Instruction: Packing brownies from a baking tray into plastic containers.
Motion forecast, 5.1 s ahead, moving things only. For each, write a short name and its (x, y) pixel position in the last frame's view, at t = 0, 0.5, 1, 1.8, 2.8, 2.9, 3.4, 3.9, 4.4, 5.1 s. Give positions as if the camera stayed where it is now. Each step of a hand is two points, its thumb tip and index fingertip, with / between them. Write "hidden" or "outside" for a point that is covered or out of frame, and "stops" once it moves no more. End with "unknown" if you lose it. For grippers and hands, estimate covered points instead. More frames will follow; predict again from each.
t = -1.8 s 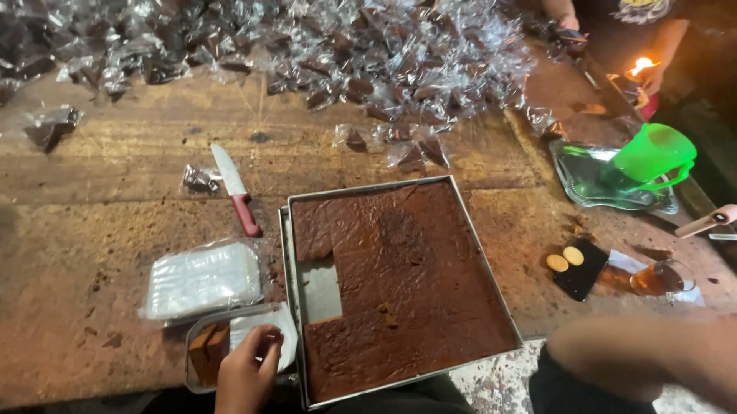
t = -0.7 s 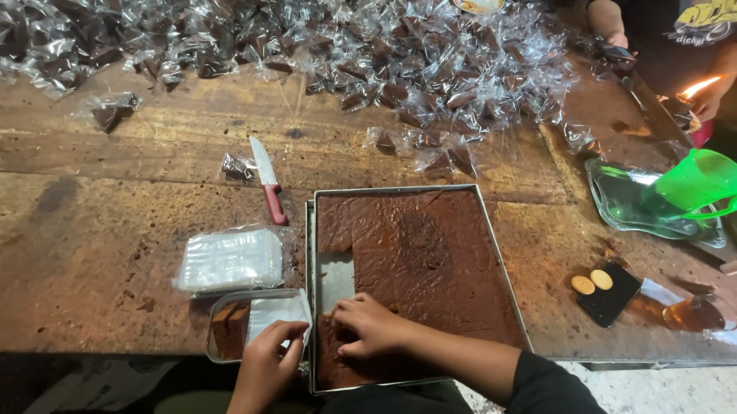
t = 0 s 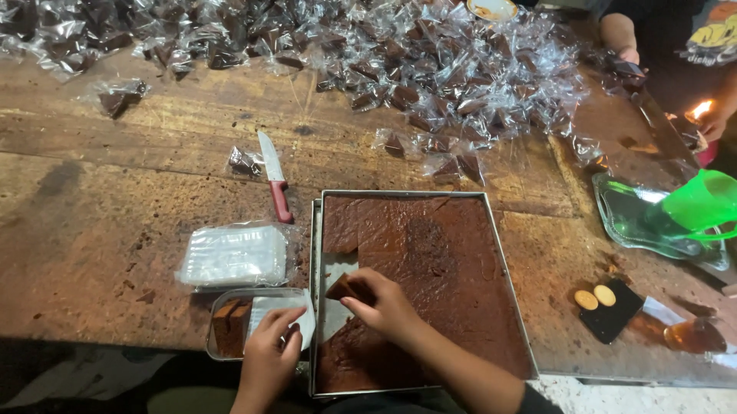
brownie piece: (343, 287) (364, 273) hidden hidden hidden hidden hidden hidden hidden hidden
brownie piece: (339, 343) (339, 343) (334, 342) (368, 315) hidden hidden hidden hidden hidden hidden
brownie piece: hidden hidden hidden hidden (361, 312) (386, 285) (328, 300) hidden hidden hidden
brownie piece: hidden hidden hidden hidden hidden hidden (386, 297) (374, 294) (325, 309) hidden
small clear plastic bag: (282, 313) (365, 266) hidden hidden hidden hidden hidden hidden hidden hidden
small clear plastic bag: hidden (275, 319) (286, 311) (366, 314) hidden hidden hidden hidden hidden hidden
small clear plastic bag: hidden hidden hidden (283, 319) (287, 319) (282, 314) (335, 300) hidden hidden hidden
left hand: (297, 332)/(307, 309) (326, 337)/(331, 312) (295, 334)/(297, 330) (338, 341)/(350, 323) (284, 335)/(288, 307) (281, 339)/(295, 313) (353, 354)/(356, 309) (307, 331)/(301, 334) (318, 325)/(321, 284) (312, 333)/(300, 337)
right hand: (346, 308)/(340, 288) (369, 284)/(354, 267) (345, 355)/(338, 340) (380, 303)/(358, 281) (363, 322)/(354, 296) (387, 296)/(381, 275) (348, 323)/(328, 295) (381, 315)/(372, 264) (360, 325)/(330, 301) (330, 252)/(321, 206)

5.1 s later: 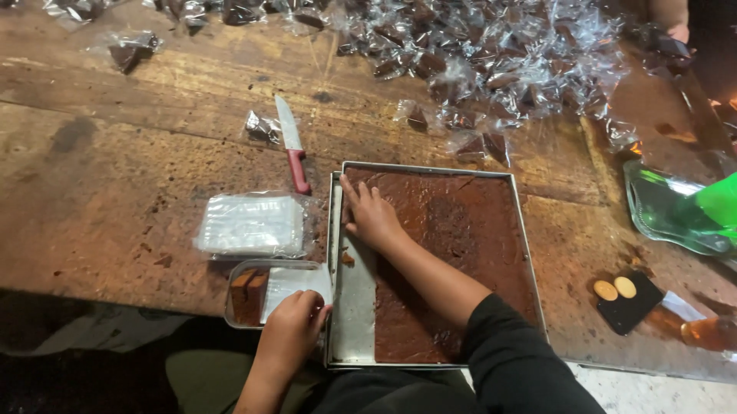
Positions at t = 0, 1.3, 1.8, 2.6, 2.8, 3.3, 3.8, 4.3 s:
brownie piece: (349, 214) (346, 262) hidden hidden hidden hidden hidden hidden
brownie piece: hidden (419, 224) (409, 230) (376, 244) hidden hidden hidden hidden
brownie piece: hidden (359, 182) (359, 182) (359, 182) (359, 182) (356, 184) (358, 178) (411, 235)
small clear plastic bag: (299, 286) (351, 260) hidden hidden hidden hidden hidden hidden
small clear plastic bag: hidden (297, 297) (299, 290) (375, 248) hidden hidden hidden hidden
small clear plastic bag: hidden hidden hidden (287, 292) (295, 292) (293, 291) (297, 295) (361, 312)
left hand: (328, 309)/(315, 312) (356, 305)/(366, 275) (318, 308)/(314, 311) (338, 312)/(346, 290) (317, 321)/(314, 316) (322, 322)/(320, 323) (336, 330)/(333, 333) (368, 333)/(372, 327)
right hand: (347, 227)/(341, 179) (368, 278)/(345, 258) (423, 239)/(413, 204) (384, 239)/(369, 222) (366, 187)/(369, 161) (342, 182)/(339, 179) (351, 176)/(352, 170) (423, 235)/(432, 232)

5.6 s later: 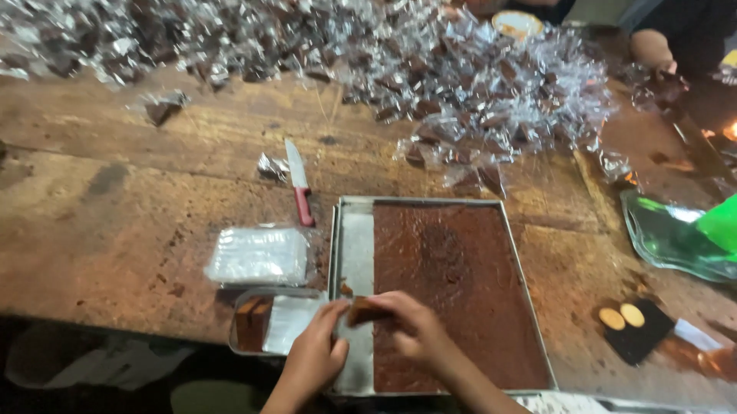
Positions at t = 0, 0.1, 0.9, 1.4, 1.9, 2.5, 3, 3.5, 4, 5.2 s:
brownie piece: (366, 312) (363, 327) hidden hidden hidden hidden hidden hidden hidden hidden
brownie piece: hidden hidden hidden (407, 272) (415, 265) (344, 302) hidden hidden hidden hidden
brownie piece: hidden hidden hidden hidden (406, 278) (406, 278) (394, 270) (409, 291) (342, 325) hidden
small clear plastic bag: hidden hidden (299, 330) (299, 330) (302, 322) (351, 302) hidden hidden hidden hidden
left hand: (337, 341)/(346, 304) (356, 336)/(362, 298) (366, 384)/(354, 389) (362, 385)/(359, 385) (329, 345)/(325, 341) (369, 342)/(384, 315) (323, 339)/(323, 337) (318, 341)/(316, 345) (333, 337)/(344, 295) (317, 352)/(324, 311)
right hand: (395, 330)/(372, 304) (376, 334)/(365, 318) (350, 344)/(384, 318) (410, 343)/(419, 326) (419, 279)/(430, 264) (376, 328)/(360, 317) (406, 290)/(391, 250) (411, 306)/(397, 275) (370, 339)/(350, 317) (361, 329)/(347, 308)

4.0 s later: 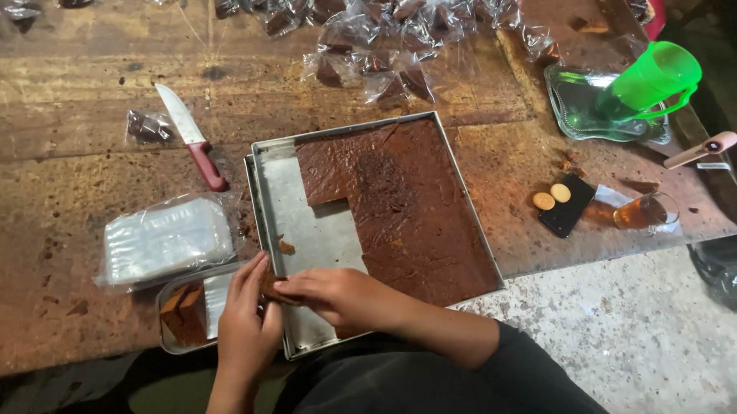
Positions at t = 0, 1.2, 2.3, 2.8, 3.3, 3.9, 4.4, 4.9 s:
brownie piece: hidden hidden (361, 234) (295, 263) hidden hidden hidden hidden
brownie piece: hidden hidden (369, 281) (363, 286) (357, 290) (295, 237) (293, 251) (314, 255)
small clear plastic bag: hidden hidden (240, 296) (303, 260) hidden hidden hidden hidden
left hand: (272, 307)/(272, 259) (261, 323)/(256, 280) (270, 325)/(278, 316) (321, 314)/(333, 286) (264, 312)/(261, 304) (254, 321)/(259, 302) (246, 321)/(256, 288) (262, 316)/(271, 281)
right hand: (310, 299)/(280, 286) (296, 295)/(272, 279) (371, 252)/(375, 247) (318, 290)/(297, 248) (365, 297)/(342, 267) (346, 256)/(337, 233) (288, 269)/(285, 222) (314, 243)/(309, 229)

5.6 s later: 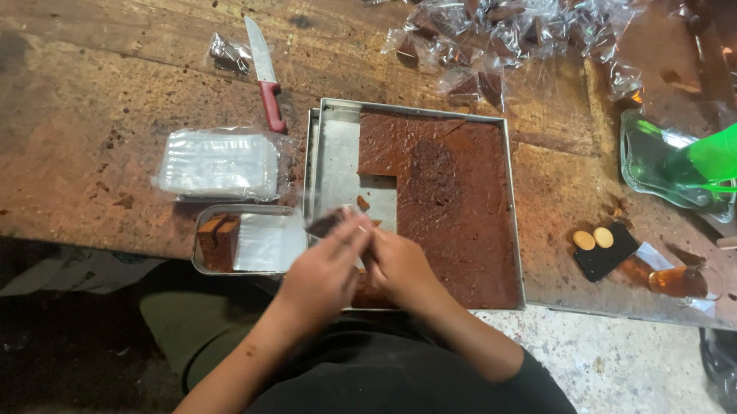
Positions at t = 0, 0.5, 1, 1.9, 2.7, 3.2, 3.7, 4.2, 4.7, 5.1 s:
brownie piece: hidden (347, 225) (378, 224) (343, 225) hidden hidden hidden hidden hidden hidden
brownie piece: (402, 288) (402, 288) (402, 288) (402, 288) (402, 288) (346, 246) hidden hidden hidden hidden
brownie piece: hidden hidden hidden hidden hidden hidden (339, 279) (324, 239) (485, 43) hidden
small clear plastic bag: (269, 241) (274, 234) (268, 232) (280, 231) hidden hidden hidden hidden hidden hidden
small clear plastic bag: hidden hidden hidden hidden hidden hidden (278, 239) (269, 235) (489, 32) hidden
left hand: (349, 261)/(369, 227) (295, 254)/(290, 249) (292, 251)/(300, 230) (301, 253)/(309, 242) (298, 242)/(297, 243) (324, 261)/(336, 223) (254, 249)/(255, 215) (308, 252)/(322, 211) (303, 248)/(297, 236) (284, 255)/(291, 248)
right hand: (363, 255)/(351, 234) (373, 227)/(358, 197) (368, 242)/(382, 217) (360, 252)/(342, 229) (420, 251)/(412, 221) (370, 277)/(351, 246) (337, 260)/(348, 250) (358, 263)/(334, 229) (460, 180)/(473, 147) (364, 302)/(372, 283)

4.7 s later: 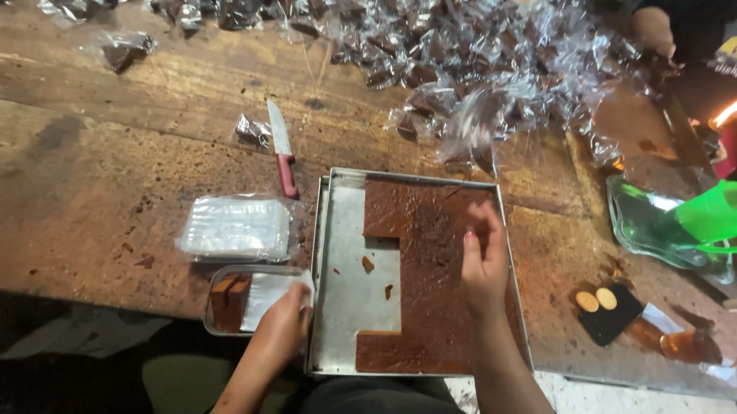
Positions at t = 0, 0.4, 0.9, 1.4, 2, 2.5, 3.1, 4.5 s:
brownie piece: (373, 348) (371, 347) (351, 293) (440, 195) hidden hidden hidden hidden
brownie piece: hidden hidden (383, 363) (383, 363) (385, 318) (373, 282) hidden hidden
brownie piece: hidden hidden hidden (381, 227) (381, 227) (381, 227) (389, 209) hidden
small clear plastic bag: (274, 296) (283, 292) (278, 298) (441, 194) hidden hidden hidden hidden
small clear plastic bag: hidden hidden hidden (277, 298) (281, 296) (374, 285) hidden hidden
left hand: (311, 307)/(305, 295) (292, 313)/(300, 307) (327, 313)/(341, 272) (315, 314)/(310, 301) (303, 316)/(313, 292) (343, 326)/(358, 308) (293, 322)/(297, 313) (288, 309)/(288, 302)
right hand: (458, 242)/(468, 213) (370, 363)/(377, 343) (369, 317)/(355, 296) (455, 251)/(456, 215) (381, 316)/(379, 322) (372, 270)/(371, 248) (394, 227)/(385, 205) (357, 347)/(337, 308)

